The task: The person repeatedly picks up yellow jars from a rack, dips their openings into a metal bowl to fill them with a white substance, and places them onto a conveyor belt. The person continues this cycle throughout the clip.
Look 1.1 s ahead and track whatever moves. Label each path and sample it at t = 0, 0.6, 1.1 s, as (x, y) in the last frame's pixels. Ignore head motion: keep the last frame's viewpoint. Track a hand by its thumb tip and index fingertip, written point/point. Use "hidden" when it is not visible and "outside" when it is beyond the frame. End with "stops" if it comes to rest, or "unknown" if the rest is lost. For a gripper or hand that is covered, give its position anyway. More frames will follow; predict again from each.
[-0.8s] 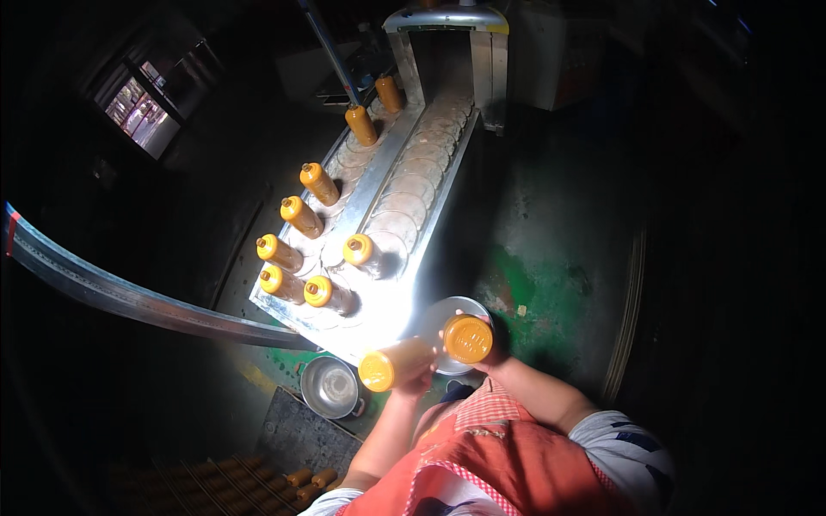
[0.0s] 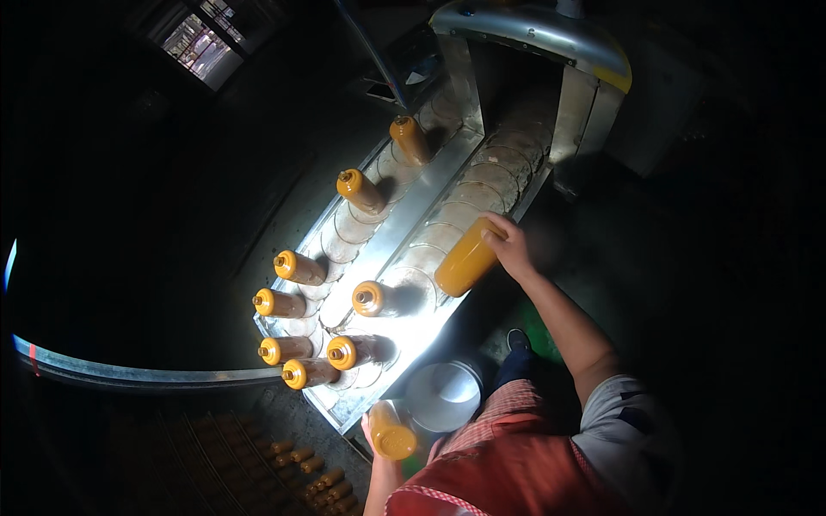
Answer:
yellow jar: (391, 432) (452, 193) (480, 161)
yellow jar: (469, 257) (477, 163) (503, 126)
yellow jar: (377, 299) (377, 299) (411, 234)
left hand: (362, 411)/(380, 399) (473, 199)/(465, 180) (438, 191)/(429, 179)
right hand: (480, 238)/(476, 220) (495, 185)/(486, 169) (582, 282)/(576, 275)

